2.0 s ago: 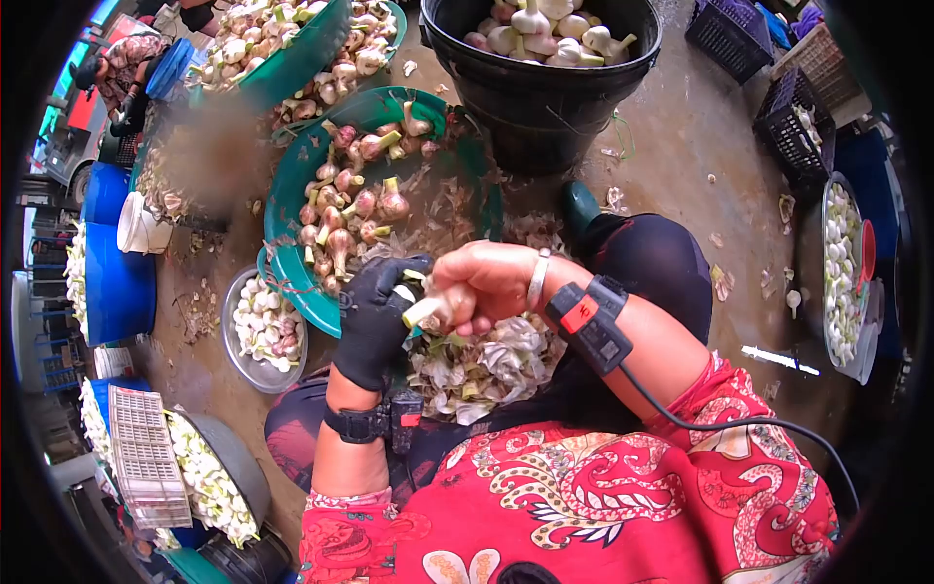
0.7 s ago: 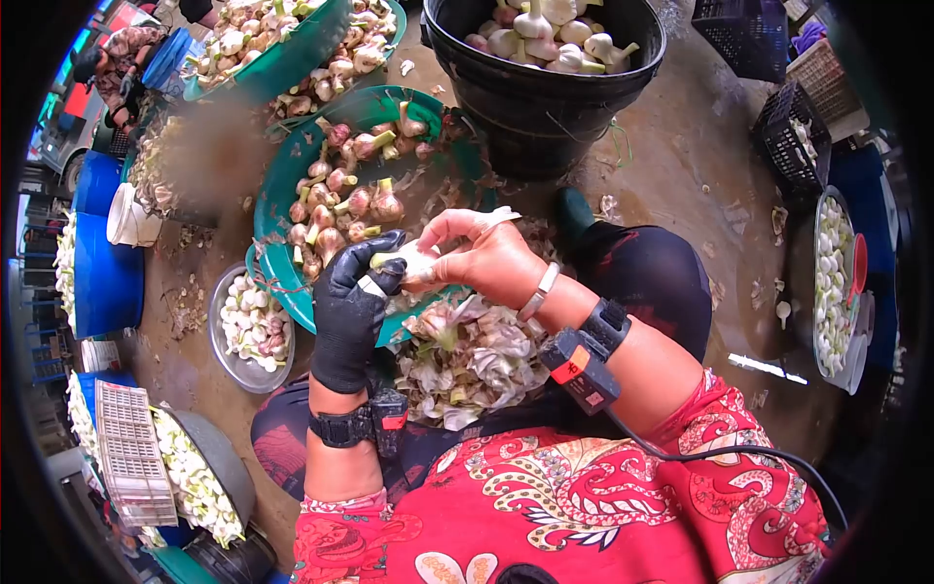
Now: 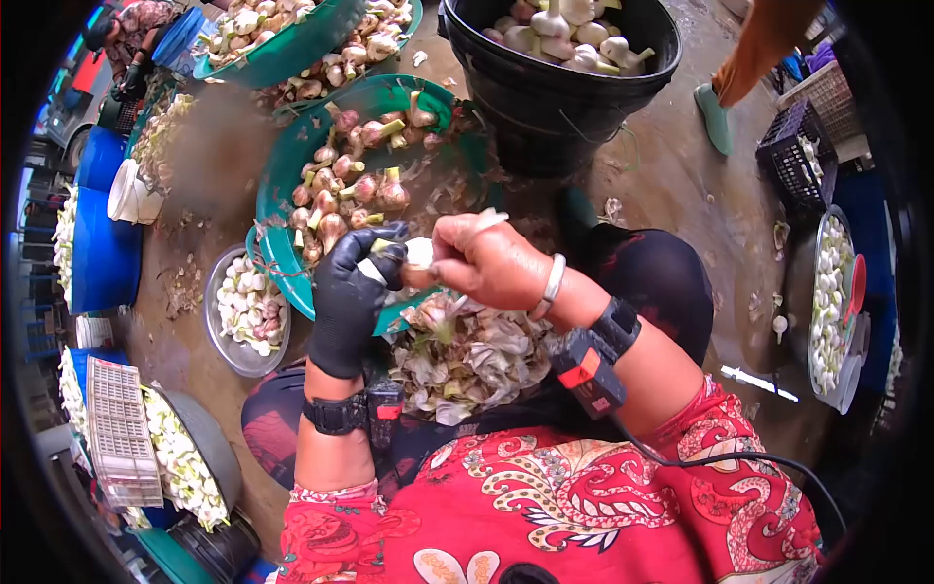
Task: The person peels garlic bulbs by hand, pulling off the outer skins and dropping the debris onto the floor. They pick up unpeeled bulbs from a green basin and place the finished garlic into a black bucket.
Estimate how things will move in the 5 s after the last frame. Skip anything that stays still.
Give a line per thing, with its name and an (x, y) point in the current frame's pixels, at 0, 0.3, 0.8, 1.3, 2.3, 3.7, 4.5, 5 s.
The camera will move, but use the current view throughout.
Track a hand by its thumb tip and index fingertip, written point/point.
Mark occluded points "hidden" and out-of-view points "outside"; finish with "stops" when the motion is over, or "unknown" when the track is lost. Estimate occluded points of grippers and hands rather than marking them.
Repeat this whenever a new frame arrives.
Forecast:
garlic bulb with short stalk: (417, 261) (381, 240) (430, 289) (377, 243) hidden hidden hidden hidden
large garlic bulb with thick stalk: (391, 191) (391, 191) (391, 191) (391, 191) (420, 217) (424, 256) (382, 242) (399, 216)
left hand: (387, 248)/(393, 232) (345, 231)/(363, 227) (411, 257)/(415, 257) (338, 229)/(366, 220) (411, 197)/(410, 195) (384, 257)/(393, 232) (342, 252)/(356, 242) (385, 252)/(385, 223)
right hand: (439, 269)/(446, 264) (451, 275)/(447, 261) (448, 287)/(453, 267) (487, 277)/(491, 271) (470, 234)/(468, 200) (431, 219)/(405, 243) (450, 187)/(430, 177) (453, 246)/(464, 232)

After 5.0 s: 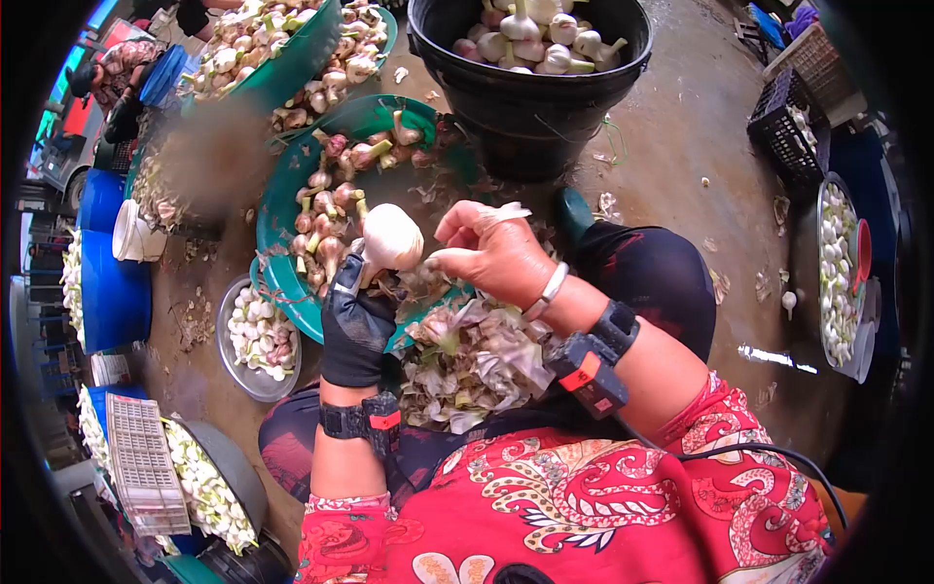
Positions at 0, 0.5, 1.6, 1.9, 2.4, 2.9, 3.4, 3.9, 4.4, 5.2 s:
large garlic bulb with thick stalk: (391, 237) (411, 228) outside (532, 51) stops
small garlic bulb with thin stalk: hidden hidden hidden (410, 221) (389, 220) (366, 262) (374, 271) (370, 303) (351, 279) (320, 270)
left hand: (377, 276)/(373, 248) (422, 264)/(427, 231) (392, 61)/(381, 23) (427, 292)/(414, 279) (391, 255)/(391, 252) (371, 269)/(381, 252) (372, 266)/(386, 261) (385, 287)/(388, 276) (370, 289)/(378, 263) (325, 272)/(341, 254)
right hand: (437, 266)/(447, 250) (457, 224)/(457, 223) (497, 212)/(499, 220) (500, 220)/(492, 215) (462, 232)/(458, 213) (398, 265)/(394, 228) (403, 264)/(392, 232) (402, 254)/(422, 288) (402, 266)/(403, 255) (457, 326)/(439, 312)

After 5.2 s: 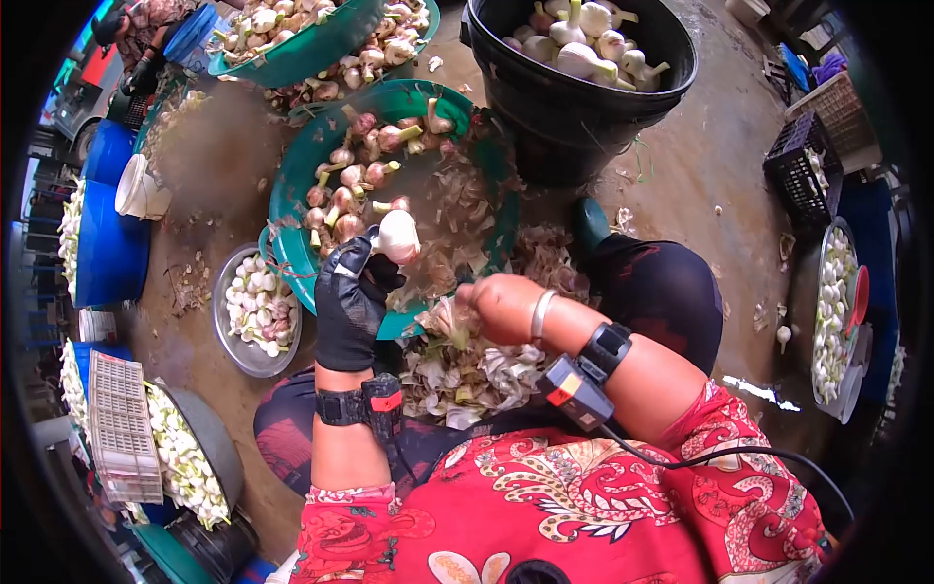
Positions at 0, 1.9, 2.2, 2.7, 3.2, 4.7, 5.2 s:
large pinkish garlic bulb: (347, 229) hidden hidden (439, 223) (436, 230) (451, 225) (394, 249)
left hand: (357, 246)/(376, 231) (399, 224)/(389, 210) (389, 223)/(387, 196) (417, 218)/(431, 214) (411, 235)/(421, 220) (395, 267)/(407, 251) (316, 300)/(323, 278)
right hand: (481, 319)/(464, 303) (513, 280)/(501, 269) (497, 261)/(495, 245) (452, 240)/(455, 171) (436, 271)/(441, 196) (435, 274)/(428, 215) (383, 281)/(333, 290)

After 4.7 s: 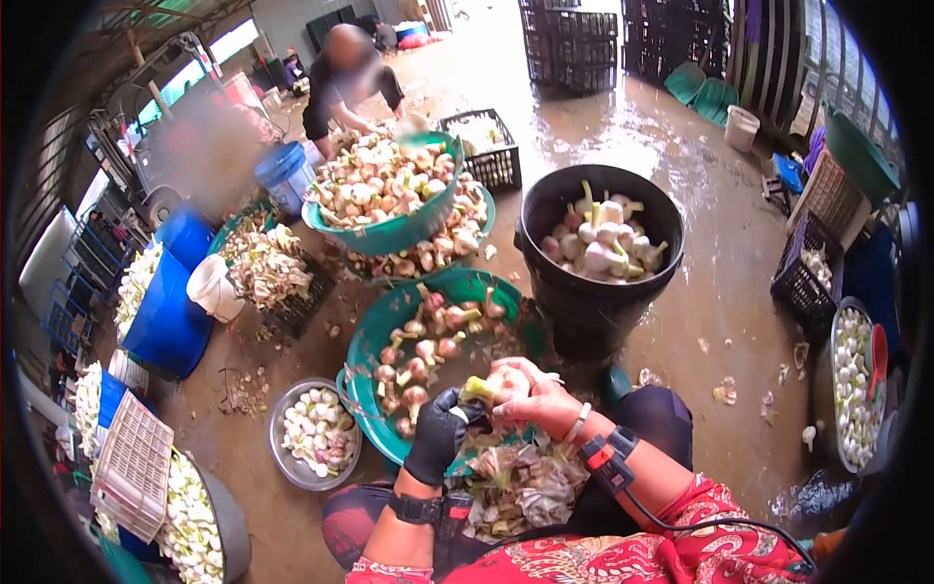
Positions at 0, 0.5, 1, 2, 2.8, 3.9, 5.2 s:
large pinkish garlic bulb: (505, 387) (455, 409) (418, 452) (442, 366) (433, 377) (450, 371) (472, 380)
left hand: (471, 407)/(480, 398) (417, 420)/(423, 407) (393, 467)/(395, 448) (423, 375)/(420, 356) (411, 377)/(418, 363) (431, 383)/(433, 368) (448, 387)/(444, 365)
right hand: (500, 409)/(496, 376) (474, 407)/(438, 412) (417, 453)/(413, 422) (449, 401)/(434, 344) (439, 399)/(423, 360) (456, 380)/(445, 351) (475, 359)/(469, 338)

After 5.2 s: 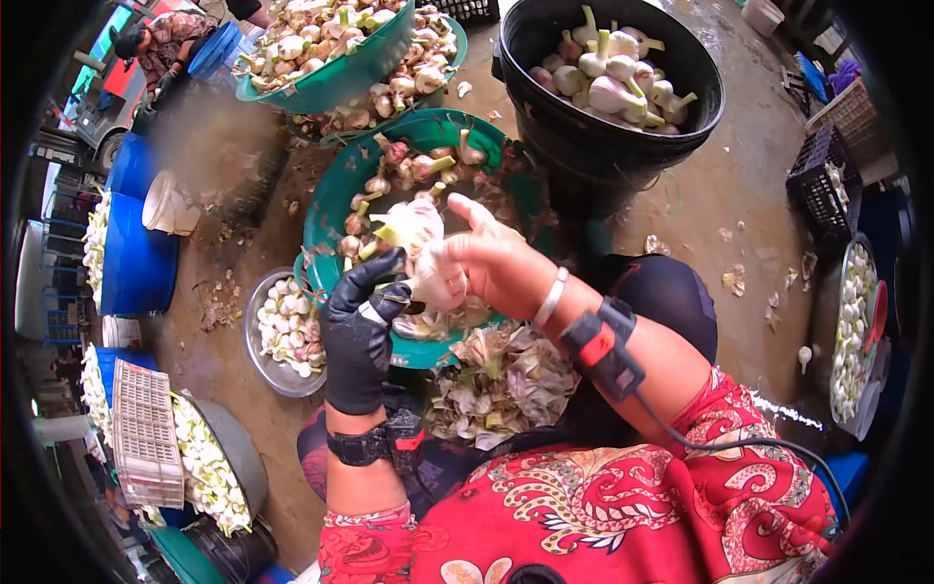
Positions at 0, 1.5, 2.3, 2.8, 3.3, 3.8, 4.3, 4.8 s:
large pinkish garlic bulb: (438, 277) (441, 247) (391, 211) hidden hidden hidden hidden hidden
left hand: (404, 291)/(396, 257) (409, 268)/(410, 247) (360, 227)/(388, 215) (480, 166)/(459, 116) (450, 317)/(406, 238) (483, 307)/(456, 257) (505, 328)/(502, 293) (465, 287)/(457, 267)
right hand: (439, 248)/(431, 210) (453, 251)/(467, 242) (513, 323)/(509, 320) (514, 241)/(504, 213) (444, 349)/(436, 322) (473, 339)/(466, 327) (482, 336)/(477, 325) (579, 71)/(574, 67)

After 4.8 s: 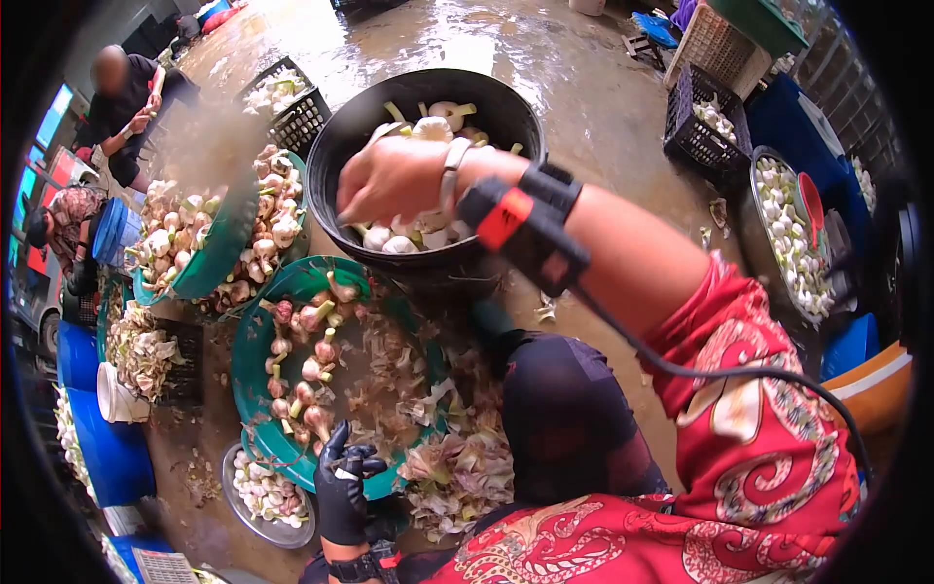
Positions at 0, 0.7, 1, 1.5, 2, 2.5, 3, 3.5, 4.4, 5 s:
black rubber glove with red trim: hidden (392, 110) (392, 110) (379, 115) (299, 155) (258, 464) (209, 505) (239, 462) (254, 483) (233, 410)
left hand: (356, 450)/(350, 428) (361, 457)/(347, 431) (368, 462)/(350, 434) (363, 446)/(348, 420) (331, 431)/(304, 399) (301, 454)/(282, 433) (215, 510)/(202, 481) (235, 472)/(245, 450) (239, 496)/(236, 479) (203, 414)/(202, 396)
right hand: (353, 235)/(354, 226) (395, 171)/(398, 170) (574, 142)/(563, 132) (395, 116)/(386, 111) (297, 114)/(289, 111) (223, 456)/(223, 451) (285, 469)/(262, 446) (260, 451)/(263, 443) (290, 442)/(279, 435) (296, 430)/(290, 429)

